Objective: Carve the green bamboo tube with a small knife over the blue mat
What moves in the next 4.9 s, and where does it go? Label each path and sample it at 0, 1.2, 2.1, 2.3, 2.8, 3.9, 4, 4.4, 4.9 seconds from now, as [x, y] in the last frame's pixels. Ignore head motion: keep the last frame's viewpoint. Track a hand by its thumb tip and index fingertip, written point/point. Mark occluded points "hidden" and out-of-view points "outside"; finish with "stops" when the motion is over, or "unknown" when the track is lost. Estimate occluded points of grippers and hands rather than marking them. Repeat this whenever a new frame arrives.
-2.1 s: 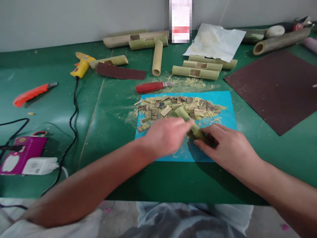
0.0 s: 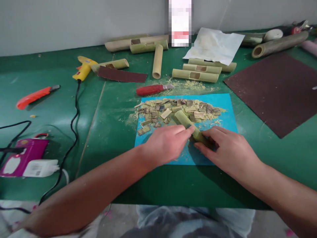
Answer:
left hand: [182, 126]/[188, 120] [179, 119]/[184, 112] [173, 108]/[178, 104] [173, 107]/[175, 105] [175, 112]/[178, 111] [179, 121]/[180, 117] [179, 121]/[181, 116] [182, 123]/[183, 117] [183, 124]/[185, 119]
right hand: [198, 142]/[205, 142] [203, 135]/[207, 137] [204, 134]/[208, 137] [203, 136]/[207, 139] [204, 135]/[207, 137] [201, 137]/[206, 139] [200, 137]/[205, 139] stops

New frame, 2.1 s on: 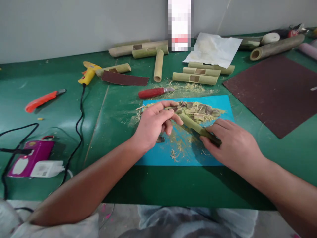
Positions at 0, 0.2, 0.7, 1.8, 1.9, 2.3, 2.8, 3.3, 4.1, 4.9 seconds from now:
small piece of brown sandpaper: [171, 109] [170, 108] [171, 114] hidden hidden hidden hidden hidden [180, 115] hidden
left hand: [174, 110]/[178, 107] [173, 109]/[175, 107] [175, 114]/[179, 113] [179, 123]/[180, 119] [179, 123]/[181, 118] [183, 124]/[184, 119] [184, 125]/[185, 121] [183, 126]/[185, 121] [182, 126]/[185, 120] [189, 132]/[190, 127]
right hand: [204, 135]/[208, 138] [203, 136]/[208, 140] [204, 136]/[207, 138] [201, 138]/[206, 140] [200, 138]/[206, 140] [198, 138]/[204, 139] [198, 137]/[204, 139] [198, 138]/[204, 140] [199, 138]/[204, 141] [198, 139]/[203, 143]

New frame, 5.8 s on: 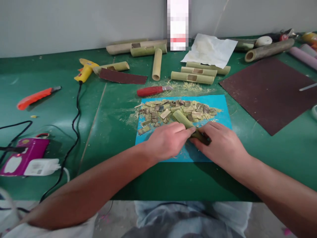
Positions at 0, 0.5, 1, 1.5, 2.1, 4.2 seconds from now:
green bamboo tube: [192, 128] [188, 123] [188, 124] [188, 125] [189, 125] [186, 119]
left hand: [189, 136]/[193, 131] [189, 131]/[191, 128] [186, 132]/[191, 126] [185, 133]/[190, 126] [184, 132]/[191, 125] unknown
right hand: [194, 136]/[200, 140] [193, 132]/[197, 135] [203, 118]/[207, 115] [184, 94]/[185, 95] [186, 98]/[186, 99] [172, 121]/[180, 125]

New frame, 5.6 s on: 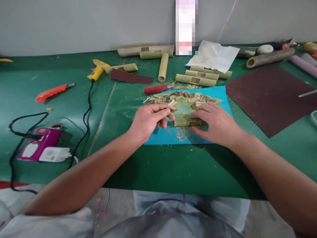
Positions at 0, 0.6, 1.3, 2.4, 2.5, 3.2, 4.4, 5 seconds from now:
small piece of brown sandpaper: [169, 112] [175, 109] [184, 117] [184, 119] [184, 119] [172, 118] hidden hidden
left hand: [171, 111]/[176, 110] [173, 107]/[172, 115] [181, 117]/[181, 119] [184, 123]/[182, 119] [183, 123]/[184, 119] [171, 116]/[173, 117] [176, 128]/[179, 127] [174, 130]/[179, 128]
right hand: [193, 126]/[191, 120] [188, 121]/[187, 114] [188, 121]/[188, 118] [188, 120]/[184, 124] [187, 121]/[185, 125] [183, 125]/[184, 118] [185, 128]/[185, 125] [184, 128]/[186, 125]

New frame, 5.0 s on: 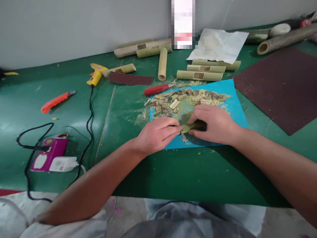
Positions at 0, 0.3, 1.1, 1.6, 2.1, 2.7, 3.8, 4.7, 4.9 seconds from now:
right hand: [189, 130]/[191, 126] [190, 130]/[193, 127] [190, 130]/[193, 126] [192, 130]/[184, 115] [191, 129]/[184, 117] [191, 129]/[192, 128] stops

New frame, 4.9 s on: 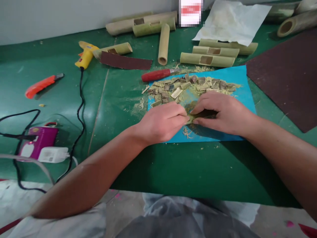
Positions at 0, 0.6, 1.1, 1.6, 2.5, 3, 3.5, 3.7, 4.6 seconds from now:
left hand: [183, 125]/[185, 124] [185, 124]/[186, 124] [183, 124]/[185, 123] [185, 120]/[187, 122] [184, 118]/[184, 122] [184, 118]/[184, 121] [183, 119]/[183, 122] [183, 119]/[185, 122] [185, 125]/[187, 124]

